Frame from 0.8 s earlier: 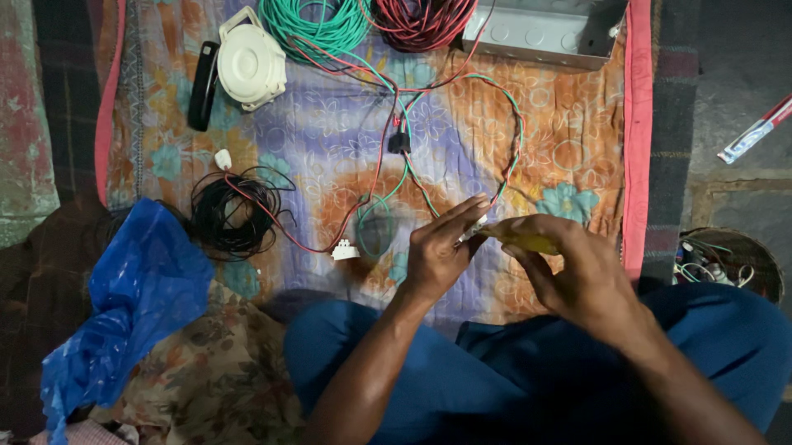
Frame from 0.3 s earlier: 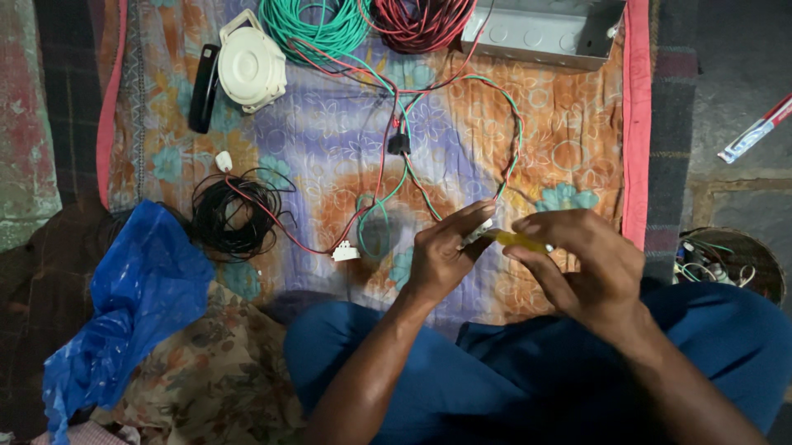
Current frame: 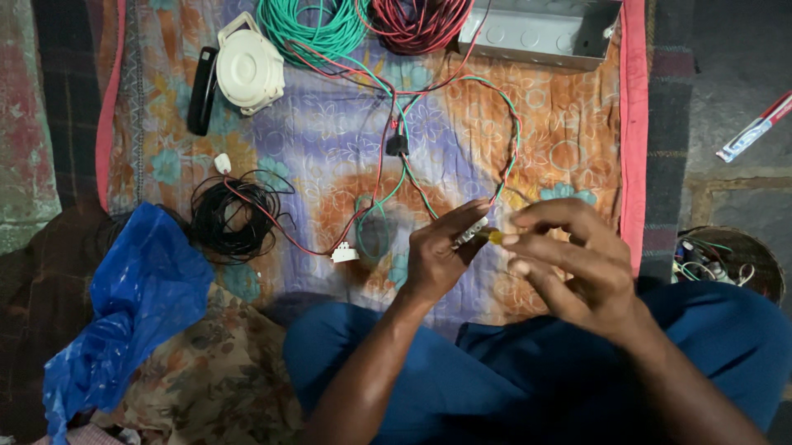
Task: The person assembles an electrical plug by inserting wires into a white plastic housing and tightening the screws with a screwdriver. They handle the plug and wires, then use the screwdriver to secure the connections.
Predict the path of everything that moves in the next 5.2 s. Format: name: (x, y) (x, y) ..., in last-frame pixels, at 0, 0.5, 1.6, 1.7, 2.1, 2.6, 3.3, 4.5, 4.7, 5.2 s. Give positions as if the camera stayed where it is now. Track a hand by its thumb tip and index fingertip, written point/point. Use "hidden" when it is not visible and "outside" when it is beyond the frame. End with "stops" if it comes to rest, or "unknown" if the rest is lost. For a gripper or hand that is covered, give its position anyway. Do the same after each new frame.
yellow-handled screwdriver: (502, 239) (503, 238) (507, 239) (514, 241) (509, 242) (500, 242) (546, 238) (541, 221) stops
left hand: (488, 232)/(482, 205) (487, 235)/(487, 210) (488, 237)/(488, 213) stops
right hand: (520, 262)/(516, 239) (525, 255)/(520, 240) (524, 260)/(525, 239) (514, 248)/(524, 227) (502, 264)/(521, 231) (510, 263)/(513, 240) (567, 248)/(591, 223) (538, 218)/(564, 200) (550, 209)/(576, 191) (535, 217)/(555, 188)

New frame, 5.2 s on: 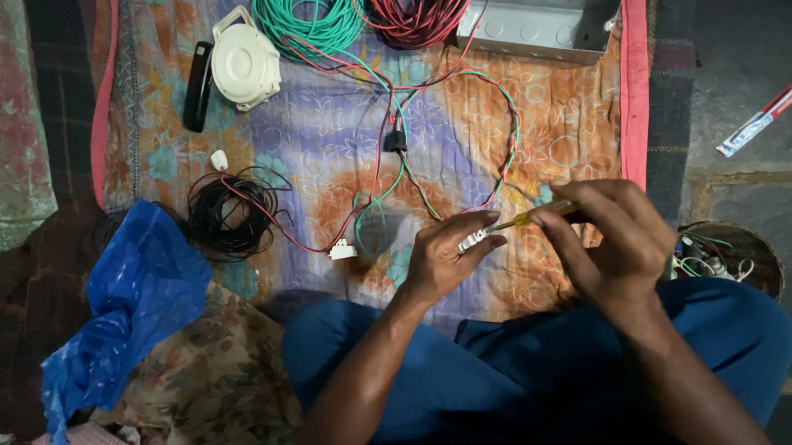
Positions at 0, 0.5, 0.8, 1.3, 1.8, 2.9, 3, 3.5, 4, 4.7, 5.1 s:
yellow-handled screwdriver: (540, 214) (531, 222) (523, 217) (538, 213) (528, 220) (533, 221) (534, 222) (532, 226) (533, 224) (528, 224) (532, 241)
left hand: (498, 240)/(493, 215) (499, 249)/(497, 226) (486, 240)/(484, 218) (491, 240)/(487, 213) (494, 236)/(488, 213) (495, 249)/(495, 225) (497, 249)/(497, 225) (497, 252)/(497, 228) (499, 257)/(500, 235) (500, 256)/(499, 235) (487, 242)/(489, 224)
right hand: (538, 213)/(558, 185) (540, 220)/(544, 191) (545, 228)/(537, 208) (553, 218)/(564, 185) (531, 227)/(544, 191) (541, 247)/(535, 201) (532, 235)/(534, 199) (539, 234)/(537, 206) (540, 240)/(521, 200) (541, 229)/(541, 197) (541, 256)/(535, 235)

